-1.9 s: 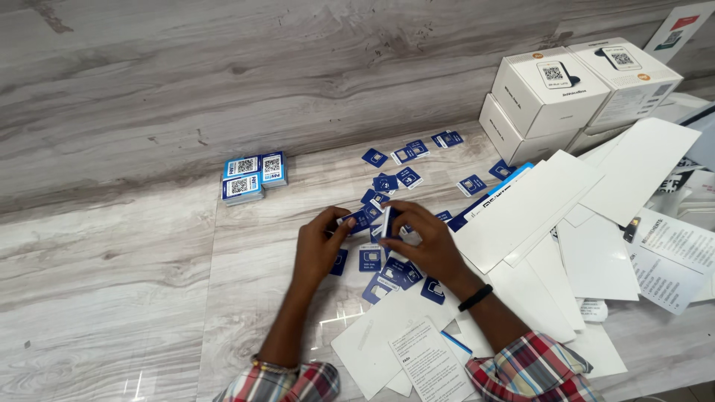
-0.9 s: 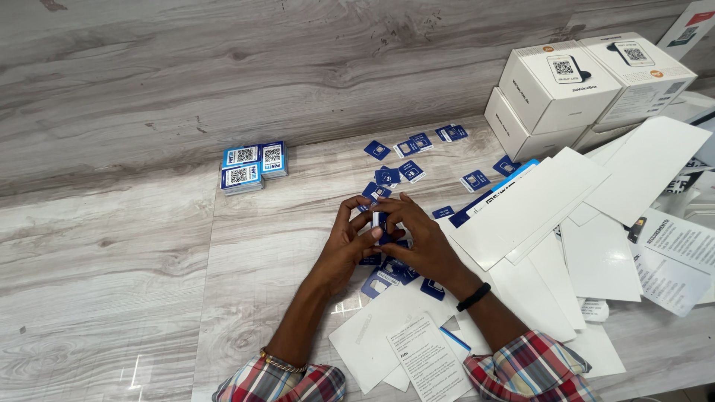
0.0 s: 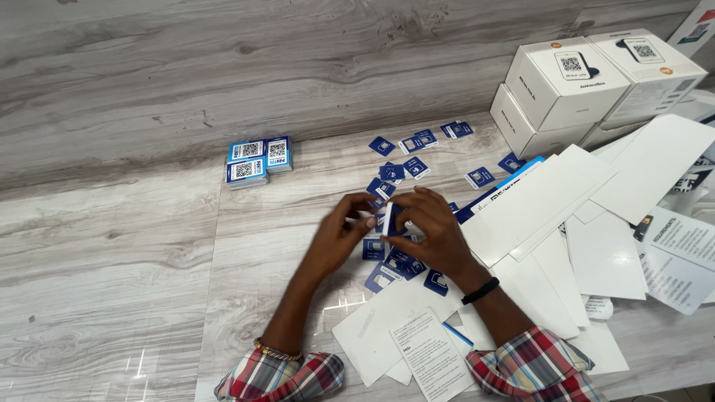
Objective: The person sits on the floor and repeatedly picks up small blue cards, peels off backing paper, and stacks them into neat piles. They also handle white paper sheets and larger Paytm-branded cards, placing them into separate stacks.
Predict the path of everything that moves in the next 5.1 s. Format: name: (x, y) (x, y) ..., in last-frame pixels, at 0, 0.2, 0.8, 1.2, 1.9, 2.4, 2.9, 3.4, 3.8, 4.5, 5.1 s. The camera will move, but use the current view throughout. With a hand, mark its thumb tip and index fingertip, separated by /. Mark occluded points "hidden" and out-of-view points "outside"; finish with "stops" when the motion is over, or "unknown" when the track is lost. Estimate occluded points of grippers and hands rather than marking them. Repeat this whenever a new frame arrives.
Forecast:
stack of small blue SIM cards: (391, 219) (402, 207) (389, 222) (382, 229) (377, 221) (359, 210) (377, 221) (384, 226) (402, 226) (365, 210) (332, 195)
small blue SIM card: hidden (340, 248) (333, 229) (375, 226) hidden hidden hidden hidden hidden hidden hidden
left hand: (377, 219)/(373, 200) (350, 255)/(348, 231) (344, 236)/(333, 222) (374, 216)/(379, 209) (376, 227)/(371, 198) (356, 204)/(361, 194) (373, 220)/(382, 206) (379, 223)/(385, 206) (401, 239)/(402, 209) (364, 211)/(361, 184) (323, 195)/(324, 175)
right hand: (385, 242)/(397, 230) (391, 230)/(407, 222) (383, 246)/(396, 234) (385, 249)/(391, 234) (380, 248)/(383, 220) (391, 229)/(388, 219) (399, 213)/(394, 208) (397, 211)/(394, 203) (410, 203)/(408, 197) (384, 236)/(381, 203) (382, 273)/(379, 222)

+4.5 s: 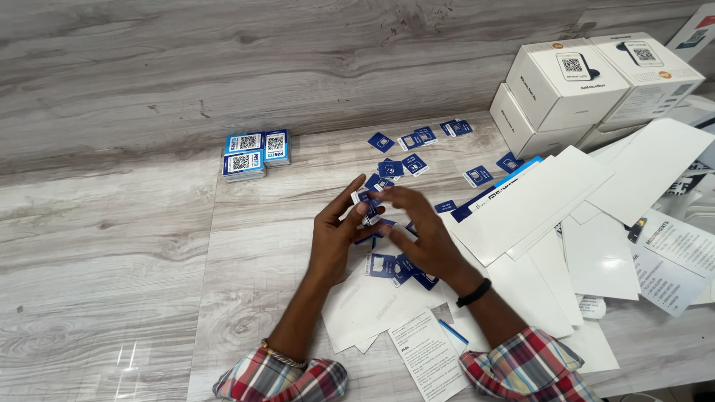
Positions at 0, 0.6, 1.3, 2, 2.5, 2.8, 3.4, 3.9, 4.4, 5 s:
stack of small blue SIM cards: (365, 205) (333, 190) (379, 211) (339, 202) (324, 201) (330, 202) (343, 209) (355, 212) (373, 225) (372, 221)
small blue SIM card: hidden (355, 233) (355, 233) (355, 233) (355, 233) (358, 234) (377, 226) hidden hidden hidden
left hand: (365, 206)/(362, 180) (324, 189)/(324, 170) (377, 222)/(377, 191) (322, 198)/(332, 186) (311, 193)/(318, 179) (312, 193)/(329, 183) (329, 196)/(338, 192) (355, 210)/(357, 196) (362, 205)/(382, 206) (372, 217)/(371, 185)
right hand: (384, 232)/(382, 199) (381, 270)/(379, 218) (388, 225)/(396, 210) (364, 241)/(378, 195) (356, 247)/(351, 210) (360, 247)/(357, 213) (376, 236)/(381, 205) (403, 208)/(395, 192) (378, 219)/(375, 205) (372, 240)/(368, 211)

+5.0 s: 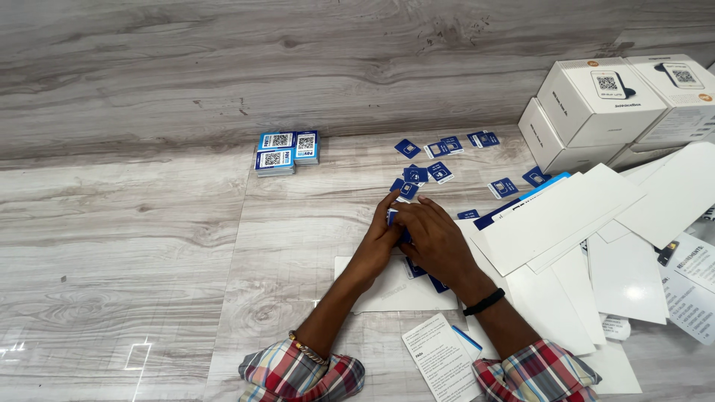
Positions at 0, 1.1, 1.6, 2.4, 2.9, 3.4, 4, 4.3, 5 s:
stack of small blue SIM cards: (398, 224) (400, 217) (397, 209) (326, 142) (323, 142) (323, 140) (330, 142) stops
bunch of white sheets and Paytm cards: (560, 219) (560, 219) (560, 219) (560, 219) (560, 219) (560, 219) (560, 219) (560, 219) (582, 209)
long white backing sheet: hidden hidden hidden hidden hidden hidden (483, 295) (483, 295) (495, 265)
left hand: (399, 220)/(399, 190) (401, 218)/(398, 190) (379, 211)/(376, 187) (285, 145)/(278, 141) (282, 144)/(276, 141) (278, 141)/(271, 139) (331, 162)/(330, 150) (424, 218)/(415, 180) (429, 256)/(428, 222)
right hand: (397, 243)/(396, 214) (398, 243)/(406, 227) (397, 231)/(403, 216) (328, 158)/(330, 149) (326, 153)/(326, 144) (326, 153)/(325, 141) (439, 167)/(439, 153) (471, 207)/(475, 185) (522, 198)/(521, 181)

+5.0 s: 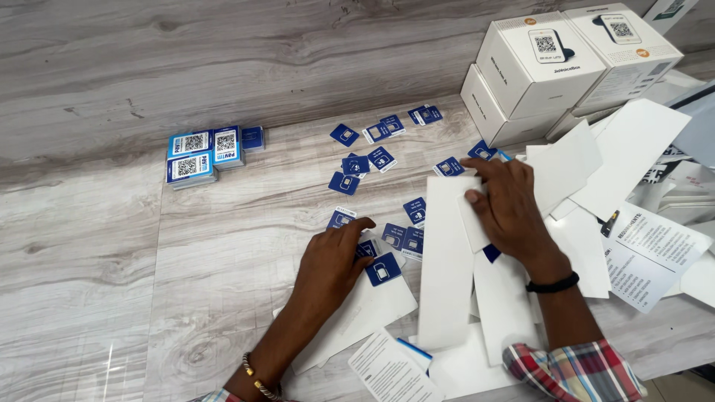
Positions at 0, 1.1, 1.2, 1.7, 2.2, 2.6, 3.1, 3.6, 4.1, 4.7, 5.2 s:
stack of small blue SIM cards: hidden hidden hidden hidden hidden hidden (317, 233) (334, 251) (339, 237) (321, 249) (354, 257)
small blue SIM card: (416, 242) (416, 242) (416, 242) (416, 242) (416, 242) (416, 242) (416, 242) (416, 242) (408, 236) (371, 251) hidden
small blue SIM card: (417, 211) (417, 211) (417, 211) (417, 211) (417, 211) (417, 211) (417, 211) (417, 211) (418, 204) (422, 193) (422, 193)
bunch of white sheets and Paytm cards: (531, 195) (474, 210) (491, 210) (561, 223) (566, 229) stops
long white backing sheet: (447, 262) (431, 191) (431, 191) (431, 191) (431, 191) (449, 179) (558, 159) (521, 216) stops
left hand: (375, 264)/(370, 226) (454, 219)/(429, 185) (464, 231)/(443, 187) (519, 250)/(499, 212) (386, 291)/(382, 252) (380, 278)/(380, 246) (318, 230)/(318, 220) (351, 258)/(337, 243) (333, 238)/(325, 238) (338, 246)/(335, 238) (336, 248)/(361, 237)
right hand: (466, 192)/(464, 170) (472, 165)/(473, 163) (480, 167)/(481, 163) (489, 202)/(506, 151) (430, 218)/(464, 184) (478, 177)/(483, 176) (480, 180)/(496, 154) (416, 254)/(419, 218) (415, 251)/(410, 214) (384, 243)/(375, 229) (369, 259)/(365, 247)

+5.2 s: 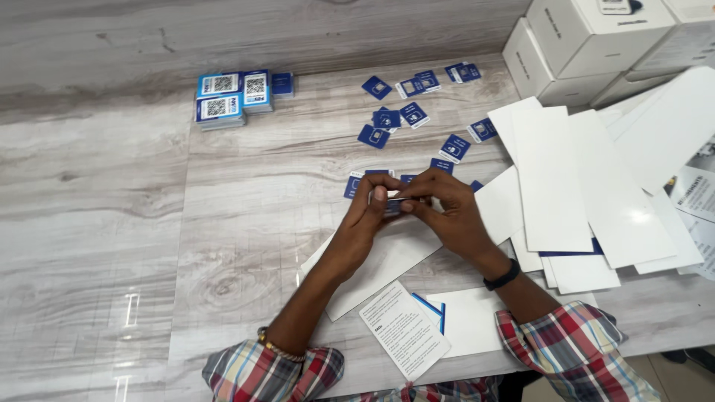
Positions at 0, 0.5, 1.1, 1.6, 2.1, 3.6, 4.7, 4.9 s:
stack of small blue SIM cards: (390, 204) (371, 212) (393, 209) (448, 161) (429, 172) (414, 166) (373, 188) (358, 179)
small blue SIM card: (354, 185) (354, 185) (354, 185) (361, 187) (361, 186) (375, 199) hidden hidden
small blue SIM card: (378, 175) (378, 175) (378, 175) (378, 175) (378, 175) (399, 181) hidden hidden
left hand: (376, 190)/(398, 185) (369, 179)/(385, 190) (395, 202)/(378, 168) (376, 198)/(370, 161) (372, 190)/(376, 164) (394, 205)/(391, 170) (359, 177)/(371, 158) (338, 166)/(358, 153)
right hand: (404, 209)/(401, 196) (404, 239)/(402, 219) (390, 241)/(390, 207) (435, 184)/(442, 173) (418, 195)/(430, 181) (406, 171)/(403, 156) (385, 196)/(380, 179) (417, 165)/(432, 123)

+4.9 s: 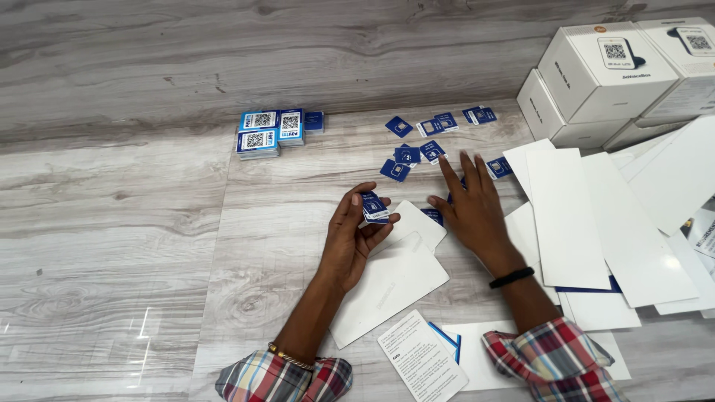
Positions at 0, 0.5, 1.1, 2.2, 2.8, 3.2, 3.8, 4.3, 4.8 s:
stack of small blue SIM cards: (373, 208) (376, 205) (381, 207) (357, 203) (378, 205) (369, 215) (373, 228) (359, 209) (351, 203)
small blue SIM card: (466, 183) (451, 185) (411, 187) hidden hidden hidden hidden hidden hidden
small blue SIM card: (394, 170) (394, 170) (394, 170) (399, 167) (399, 208) (388, 213) hidden hidden hidden
small blue SIM card: (432, 152) (432, 152) (432, 152) (432, 152) (432, 152) (432, 152) (432, 152) (432, 152) (389, 160)
left hand: (356, 195)/(374, 184) (370, 201)/(371, 177) (385, 209)/(381, 181) (351, 197)/(358, 180) (374, 203)/(379, 182) (357, 202)/(380, 191) (353, 203)/(383, 207) (359, 206)/(360, 189) (354, 205)/(345, 184)
right hand: (428, 197)/(442, 159) (440, 197)/(449, 175) (425, 202)/(422, 186) (401, 180)/(403, 161) (392, 207)/(391, 191) (393, 203)/(391, 196) (369, 256)/(368, 227) (407, 175)/(410, 157) (398, 170)/(403, 158)

